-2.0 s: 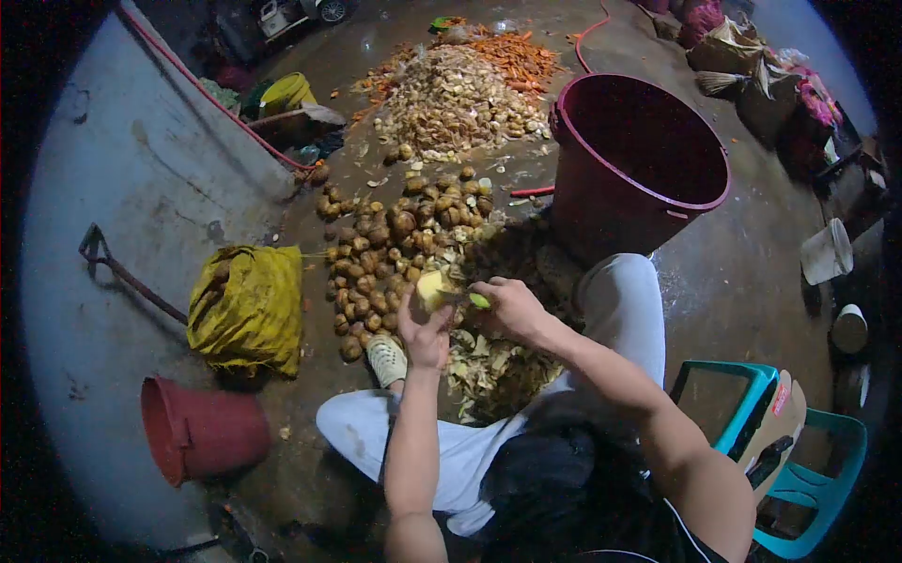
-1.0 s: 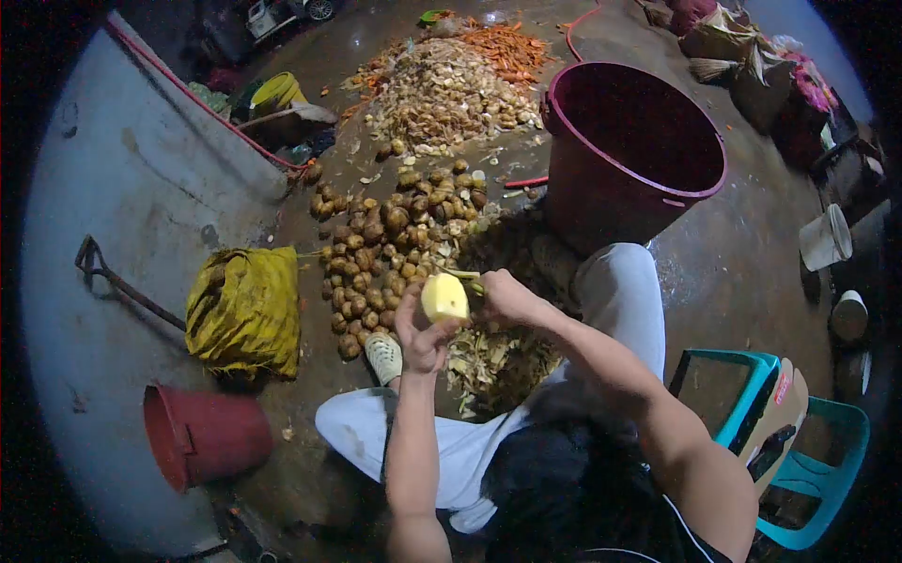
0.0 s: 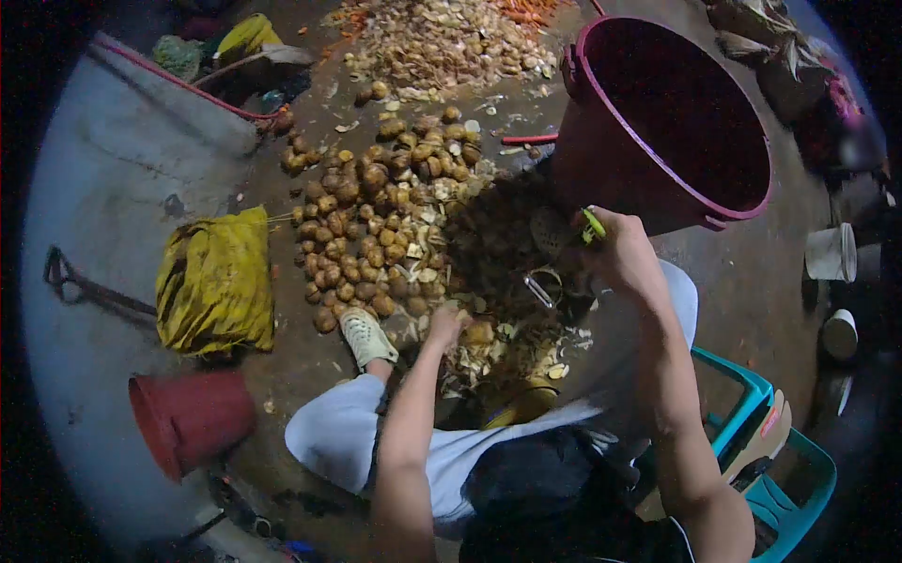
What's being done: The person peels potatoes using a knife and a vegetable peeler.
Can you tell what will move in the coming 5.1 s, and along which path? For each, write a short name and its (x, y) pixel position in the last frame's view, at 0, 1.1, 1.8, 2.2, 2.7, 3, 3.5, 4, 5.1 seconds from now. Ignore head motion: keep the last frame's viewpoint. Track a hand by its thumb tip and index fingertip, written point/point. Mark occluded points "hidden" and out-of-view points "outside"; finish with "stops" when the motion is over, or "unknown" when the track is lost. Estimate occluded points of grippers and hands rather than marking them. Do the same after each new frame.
green-handled knife: (591, 222) (467, 271) (460, 298) (442, 333) (456, 293) (451, 318) (456, 321) (450, 292) (522, 232)
yellow-green vegetable peeler: (552, 279) hidden hidden hidden hidden hidden hidden hidden (471, 310)
medium potato with pale cut ends: hidden (425, 261) (405, 304) (407, 311) (409, 317) (416, 314) (402, 314) (411, 320) (435, 341)
left hand: (470, 318)/(453, 305) (437, 287)/(418, 260) (409, 355)/(385, 312) (416, 371)/(391, 320) (416, 385)/(394, 329) (431, 375)/(401, 324) (416, 377)/(381, 326) (421, 381)/(395, 328) (425, 414)/(432, 351)
right hand: (582, 250)/(582, 231) (505, 283)/(486, 262) (495, 307)/(474, 291) (465, 340)/(450, 317) (476, 310)/(464, 283) (479, 325)/(461, 307) (484, 329)/(462, 305) (472, 313)/(469, 285) (476, 314)/(485, 257)

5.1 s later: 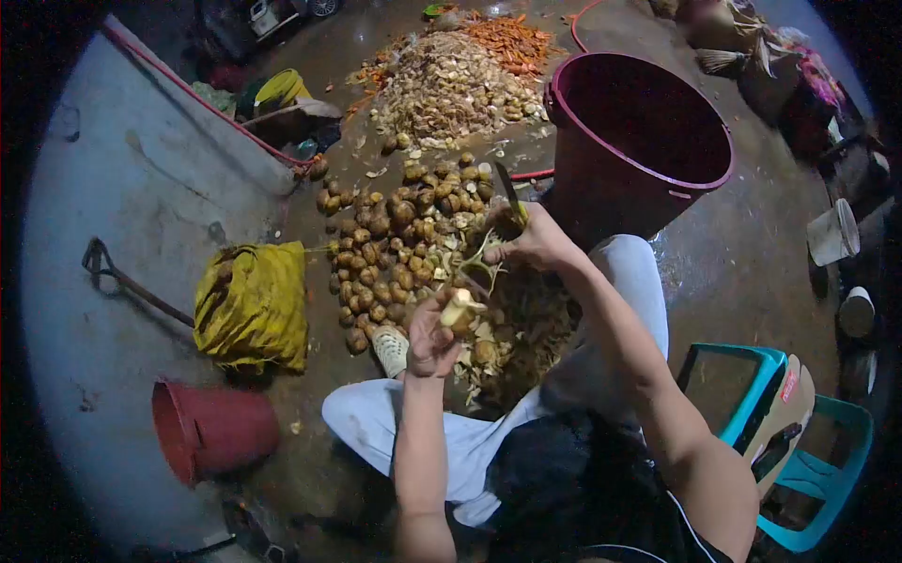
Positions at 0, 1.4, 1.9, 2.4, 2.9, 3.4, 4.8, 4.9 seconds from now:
green-handled knife: (514, 201) (499, 224) (536, 207) (499, 218) (482, 210) (486, 210) (468, 229) (483, 206)
yellow-green vegetable peeler: (483, 262) (482, 260) (522, 263) (500, 257) (491, 258) (483, 265) (469, 287) (479, 262)
medium potato with pale cut ends: (458, 310) (455, 284) (408, 301) (416, 281) (425, 259) (462, 278) (458, 303) (456, 308)
left hand: (449, 331)/(455, 289) (457, 290)/(478, 281) (468, 350)/(465, 352) (410, 298)/(405, 306) (430, 260)/(419, 253) (472, 301)/(458, 258) (460, 327)/(445, 280) (457, 335)/(447, 285)
right hand: (487, 262)/(492, 225) (515, 241)/(503, 217) (533, 231)/(532, 202) (506, 228)/(501, 208) (489, 222)/(491, 207) (488, 226)/(496, 219) (480, 240)/(481, 224) (490, 225)/(491, 213)

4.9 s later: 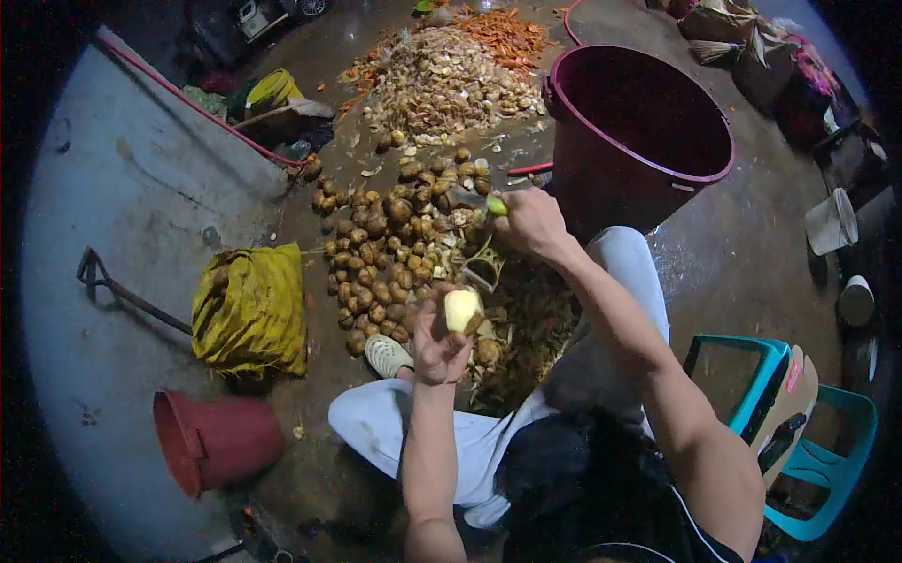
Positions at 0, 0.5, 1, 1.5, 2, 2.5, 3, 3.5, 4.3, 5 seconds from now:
green-handled knife: (486, 203) (473, 228) (472, 228) (484, 202) (487, 208) (484, 211) (504, 190) (497, 203) (479, 222) (476, 220)
yellow-green vegetable peeler: (483, 260) (471, 288) (475, 293) (484, 264) (486, 272) (481, 276) (489, 252) (483, 266) (497, 292) (492, 289)
medium potato with pale cut ends: (462, 310) (457, 302) (465, 308) (460, 309) (454, 307) (458, 304) (444, 288) (458, 307) (484, 319) (481, 315)
left hand: (465, 339)/(452, 286) (454, 326)/(441, 287) (462, 332)/(457, 294) (452, 332)/(447, 288) (447, 331)/(443, 283) (450, 332)/(447, 290) (429, 316)/(432, 276) (450, 326)/(445, 288) (482, 338)/(469, 297) (478, 338)/(466, 296)
right hand: (494, 223)/(494, 210) (484, 240)/(485, 225) (491, 240)/(492, 224) (496, 226)/(501, 212) (481, 236)/(491, 220) (487, 234)/(497, 220) (500, 213)/(508, 204) (493, 229)/(497, 214) (491, 242)/(491, 226) (491, 231)/(496, 222)

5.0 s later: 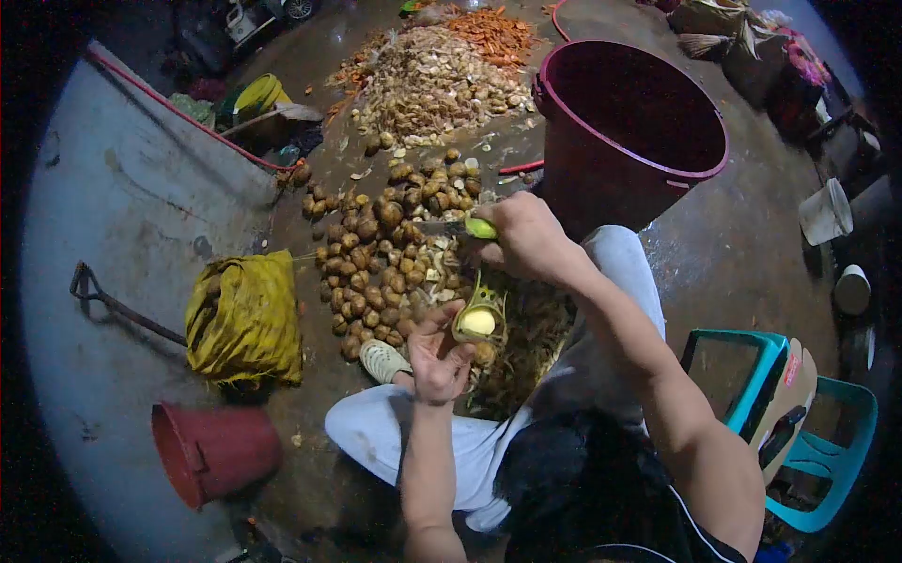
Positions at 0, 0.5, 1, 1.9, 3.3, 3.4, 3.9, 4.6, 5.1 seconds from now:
green-handled knife: (467, 227) (496, 192) (471, 243) (477, 224) (519, 178) (517, 180) (591, 167) (674, 177) (611, 175)
yellow-green vegetable peeler: (485, 297) (488, 259) (474, 303) (482, 291) (503, 246) (504, 250) (562, 220) (657, 211) (597, 229)
medium potato with pale cut ends: (475, 324) (452, 317) (466, 332) (473, 322) (454, 319) (451, 313) (488, 301) hidden hidden
left hand: (472, 348)/(458, 304) (444, 344)/(436, 305) (481, 342)/(444, 303) (484, 341)/(459, 302) (434, 341)/(451, 299) (419, 331)/(451, 294) (479, 291)/(484, 282) (603, 121)/(604, 108) (466, 195)/(458, 184)
right hand: (483, 237)/(488, 228) (491, 208)/(501, 208) (488, 245)/(494, 230) (493, 240)/(497, 228) (514, 205)/(515, 190) (517, 204)/(518, 192) (571, 171)/(583, 184) (646, 163)/(649, 175) (584, 181)/(591, 175)

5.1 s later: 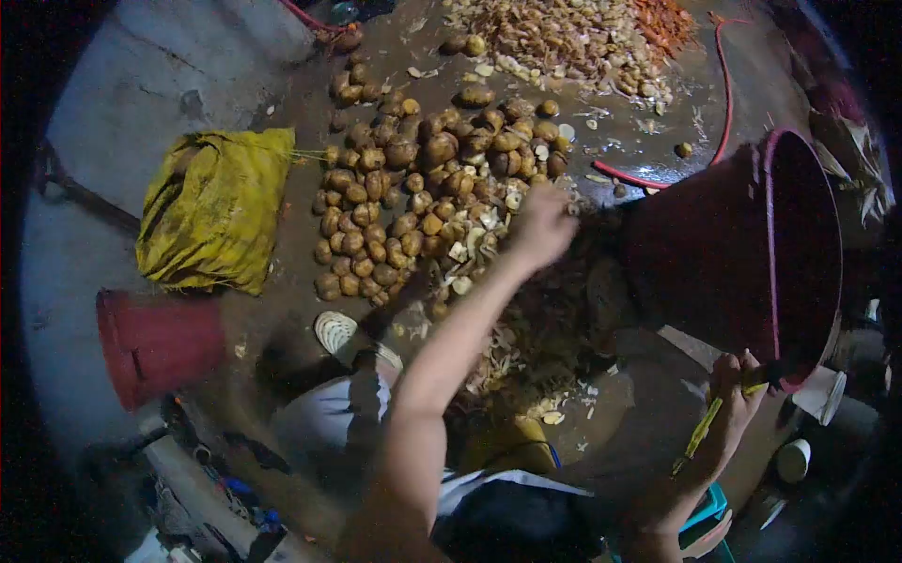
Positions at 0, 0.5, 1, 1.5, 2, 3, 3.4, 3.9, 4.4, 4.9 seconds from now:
green-handled knife: (755, 388) (687, 328) (662, 318) (655, 333) (661, 364) (601, 422) (642, 339) (687, 341) (624, 356) (590, 388)
yellow-green vegetable peeler: (699, 429) (629, 387) (606, 378) (602, 398) (606, 432) (546, 470) (584, 397) (621, 394) (565, 415) (545, 446)
large brown potato: hidden hidden hidden (383, 203) (539, 355) (509, 473) (537, 478) (522, 453) (519, 462) (510, 466)
left hand: (572, 220)/(570, 198) (350, 224)/(338, 215) (366, 223)/(355, 211) (368, 207)/(385, 195) (504, 412)/(549, 292) (516, 518)/(517, 465) (467, 510)/(486, 464) (511, 490)/(524, 428) (518, 506)/(523, 431) (515, 511)/(524, 455)
right hand: (730, 366)/(738, 354) (658, 327)/(684, 304) (640, 342)/(663, 300) (630, 358)/(656, 314) (645, 391)/(653, 372) (599, 440)/(614, 424) (619, 366)/(631, 341) (663, 366)/(667, 341) (605, 384)/(616, 363) (583, 411)/(601, 389)

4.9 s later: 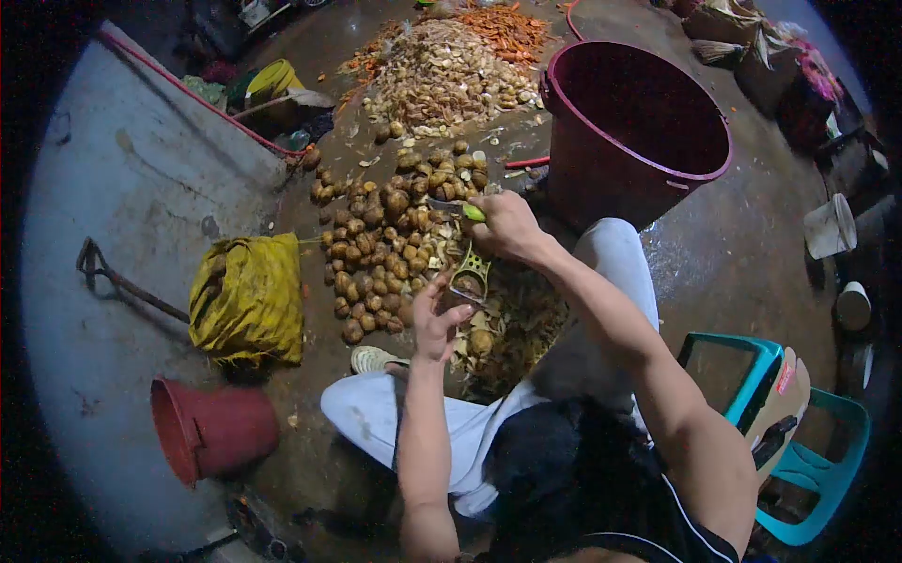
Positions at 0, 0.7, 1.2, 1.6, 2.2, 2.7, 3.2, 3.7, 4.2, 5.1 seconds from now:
green-handled knife: (464, 210) (475, 186) (525, 169) (558, 159) (584, 280) (573, 329) (564, 340) (483, 302) (511, 289) (590, 399)
yellow-green vegetable peeler: (472, 267) (476, 239) (511, 221) (539, 208) (611, 249) (601, 340) (588, 346) (476, 353) (441, 338) (435, 345)
large brown potato: (459, 293) (453, 284) (537, 369) hidden hidden hidden hidden hidden hidden hidden
left hand: (466, 309)/(458, 273) (414, 306)/(422, 274) (453, 305)/(461, 305) (465, 293)/(467, 290) (413, 316)/(411, 305) (404, 319)/(399, 303) (408, 325)/(402, 307) (457, 326)/(485, 319) (436, 335)/(441, 304) (429, 341)/(428, 308)
right hand: (471, 225)/(475, 212) (470, 207)/(473, 194) (518, 185)/(518, 171) (546, 174)/(543, 163) (570, 229)/(570, 246) (566, 324)/(575, 354) (550, 329)/(567, 356) (473, 312)/(490, 313) (524, 270)/(504, 306) (600, 407)/(598, 402)

